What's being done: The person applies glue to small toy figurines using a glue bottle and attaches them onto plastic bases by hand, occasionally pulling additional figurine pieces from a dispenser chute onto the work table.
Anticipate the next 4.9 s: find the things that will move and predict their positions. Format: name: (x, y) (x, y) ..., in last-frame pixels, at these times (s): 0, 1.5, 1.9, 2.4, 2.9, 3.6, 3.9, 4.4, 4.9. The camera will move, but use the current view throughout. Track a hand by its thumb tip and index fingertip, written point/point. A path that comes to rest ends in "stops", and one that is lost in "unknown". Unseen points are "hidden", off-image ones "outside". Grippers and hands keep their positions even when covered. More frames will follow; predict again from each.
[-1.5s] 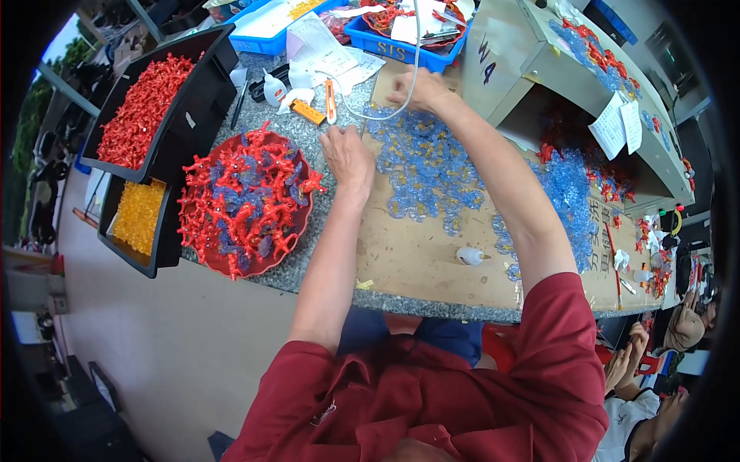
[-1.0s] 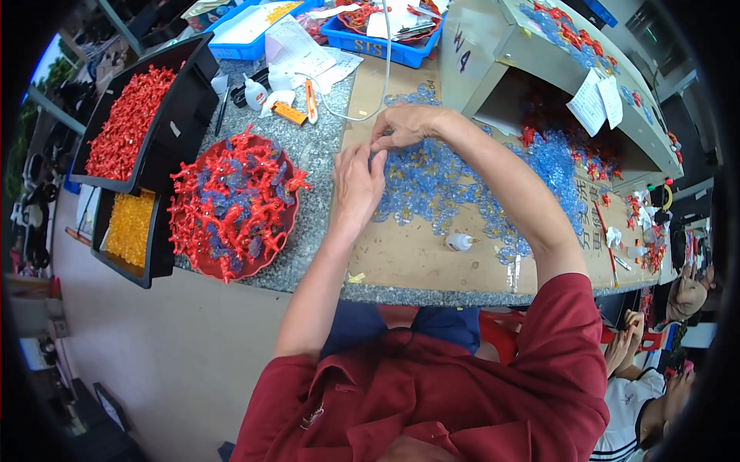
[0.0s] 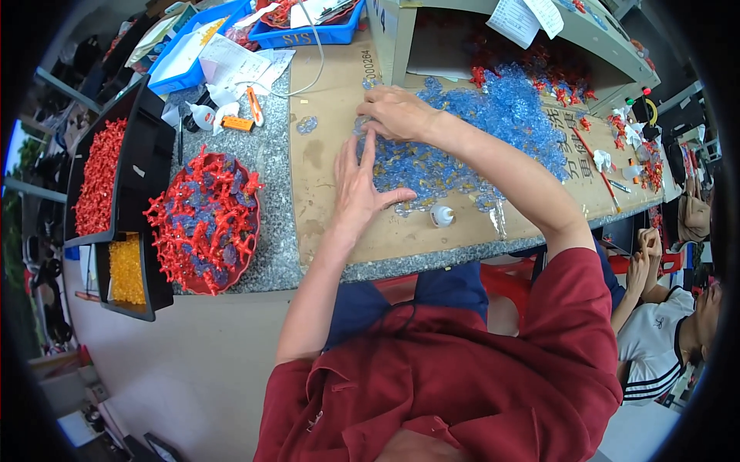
small white glue bottle: (442, 215) (383, 216) (451, 202) (487, 223) (419, 198) (341, 210) stops
pile of translucent blue bases: (445, 156) (468, 146) (488, 144) (468, 133) stops
left hand: (409, 194)/(369, 127) (385, 112)/(378, 103) (414, 108)/(401, 104) (433, 186)/(412, 131) (430, 226)/(413, 168) (356, 213)/(345, 198) stops
right hand: (367, 126)/(364, 113) (385, 221)/(377, 213) (458, 195)/(446, 192) (494, 222)/(483, 217) (430, 210)/(421, 186) (401, 56)/(386, 28) (401, 48)/(395, 22) (409, 47)/(407, 30) (414, 37)/(420, 31)

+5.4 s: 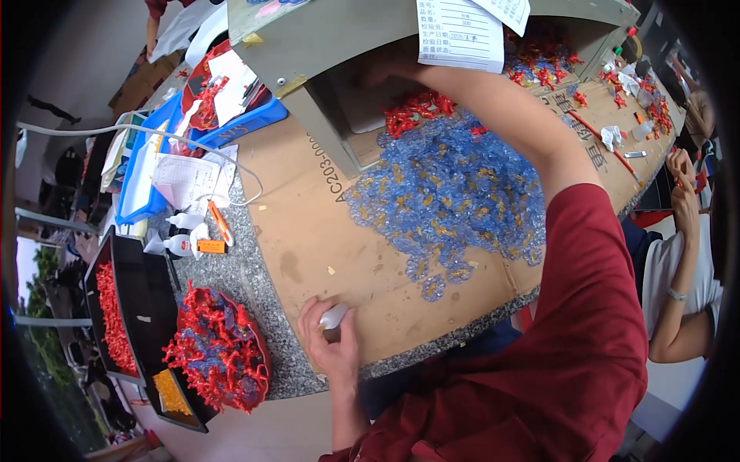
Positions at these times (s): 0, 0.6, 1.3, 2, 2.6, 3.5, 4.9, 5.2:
left hand: (350, 312)/(327, 303) (343, 364)/(304, 357) (431, 77)/(419, 69) (462, 108)/(461, 88) (438, 52)/(425, 35) (402, 23)/(396, 14) (416, 26)/(408, 20) (405, 24)/(392, 9)
right hand: (350, 82)/(358, 70) (429, 43)/(432, 36) (472, 4)/outside (520, 111)/(521, 102) (506, 82)/(496, 79) (461, 7)/outside (457, 26)/(454, 15) (457, 23)/outside

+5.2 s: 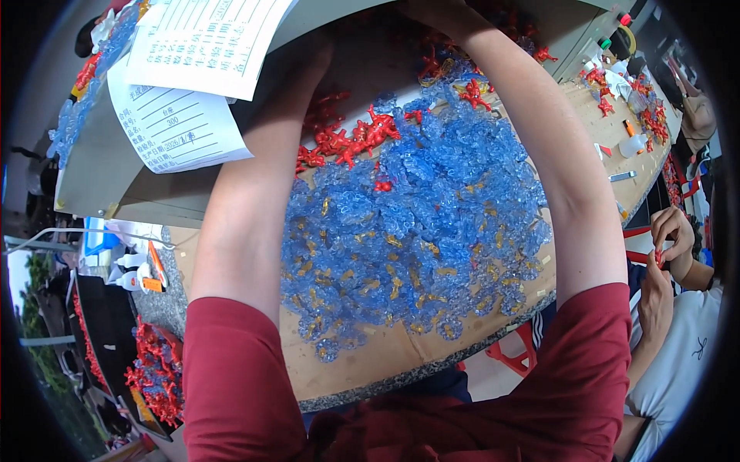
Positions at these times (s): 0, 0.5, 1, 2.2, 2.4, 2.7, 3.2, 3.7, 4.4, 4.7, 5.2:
bunch of red figurines: (349, 139) (349, 139) (349, 139) (349, 139) (349, 139) (349, 139) (349, 139) (337, 150) (331, 152) (318, 170) (329, 234)
left hand: (333, 31)/(318, 16) (348, 32)/(352, 25) (422, 112)/(402, 107) (394, 105)/(394, 100) (380, 107)/(374, 107) (365, 103)/(359, 100) (354, 84)/(354, 81) (337, 137)/(310, 96) (328, 128)/(323, 126) (311, 164)/(292, 119) (311, 281)/(286, 251)
right hand: (383, 25)/outside (377, 23)/outside (456, 81)/(461, 70) (481, 79)/(493, 79) (454, 82)/(459, 77) (423, 117)/(421, 96) (470, 110)/(481, 96) (370, 122)/(388, 93) (339, 131)/(348, 123) (344, 177)/(319, 126) (303, 103)/(303, 59)

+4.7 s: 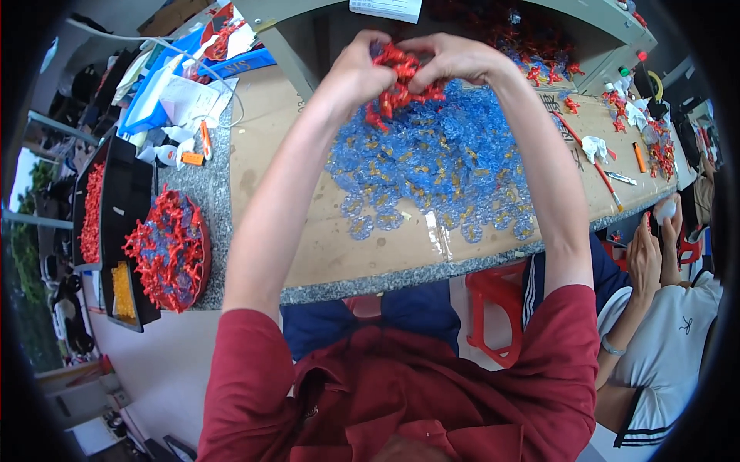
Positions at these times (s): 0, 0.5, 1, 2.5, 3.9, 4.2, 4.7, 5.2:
bunch of red figurines: (400, 81) (391, 133) (391, 133) (391, 133) (377, 141) (376, 144) (352, 160) (356, 170)
red toy figurine: hidden hidden hidden hidden hidden hidden (334, 195) (297, 288)
left hand: (395, 76)/(385, 46) (365, 166)/(350, 138) (358, 191)/(334, 157) (358, 214)/(313, 171) (362, 104)/(365, 91) (355, 142)/(353, 117) (343, 204)/(329, 183) (297, 292)/(296, 274)
right hand: (417, 91)/(400, 59) (387, 44)/(393, 15) (400, 41)/(406, 31) (418, 78)/(425, 71) (405, 135)/(394, 109) (399, 150)/(384, 124) (360, 152)/(349, 126) (293, 242)/(282, 214)

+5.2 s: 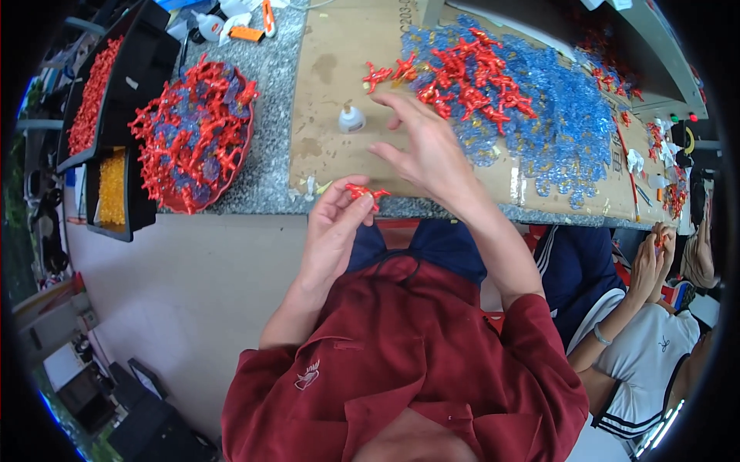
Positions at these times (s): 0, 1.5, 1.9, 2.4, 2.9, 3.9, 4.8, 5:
small white glue bottle: (351, 119) (483, 219) (470, 216) (470, 217) (473, 222) (396, 147) stops
red toy figurine: (367, 193) (399, 183) (397, 183) (399, 184) (402, 185) (370, 200) (418, 206) (419, 207)
left hand: (368, 198)/(367, 177) (381, 187)/(395, 166) (379, 182)/(399, 166) (381, 183)/(404, 170) (385, 185)/(407, 170) (355, 200)/(366, 183) (410, 208)/(417, 193) (411, 210)/(411, 194)
right hand: (380, 138)/(379, 103) (457, 227)/(476, 195) (447, 224)/(465, 196) (446, 225)/(464, 197) (449, 229)/(466, 200) (408, 160)/(414, 139) (451, 212)/(447, 190) (451, 218)/(444, 201)

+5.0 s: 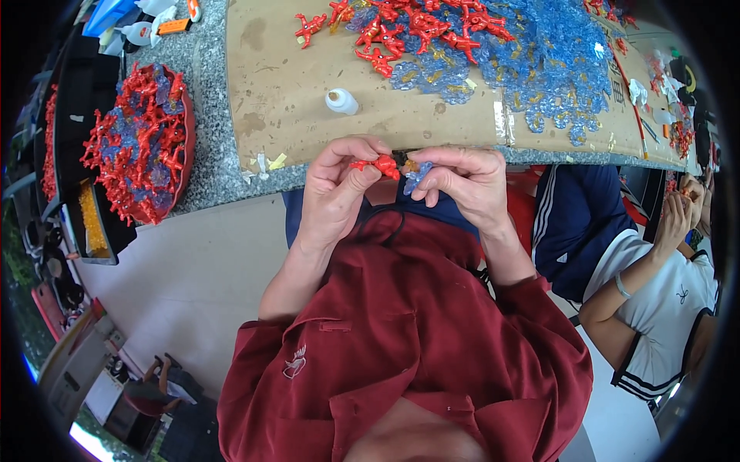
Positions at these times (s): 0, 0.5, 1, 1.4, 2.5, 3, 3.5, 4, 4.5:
small white glue bottle: (341, 102) (341, 102) (341, 102) (341, 102) (422, 104) (442, 105) (446, 101) (448, 151) (451, 157)
red toy figurine: (380, 166) (392, 174) (386, 183) (388, 191) (263, 88) stops
translucent blue base with yellow peg: (416, 176) (414, 184) (405, 201) (408, 207) (273, 89) stops
red toy figurine: hidden hidden hidden hidden hidden (382, 78) (372, 87) (358, 122) (365, 123)
left hand: (373, 171)/(368, 152) (384, 177)/(382, 162) (389, 190)/(384, 174) (396, 196)/(394, 186) (369, 67)/(362, 39) (377, 95)/(368, 55) (370, 91)/(364, 78) (339, 123)/(365, 103) (346, 125)/(373, 105)
right hand: (423, 173)/(411, 155) (421, 182)/(411, 161) (409, 206)/(416, 184) (407, 209)/(414, 190) (409, 120)/(421, 88) (425, 114)/(435, 88) (430, 112)/(439, 80) (424, 162)/(439, 124) (423, 171)/(443, 131)

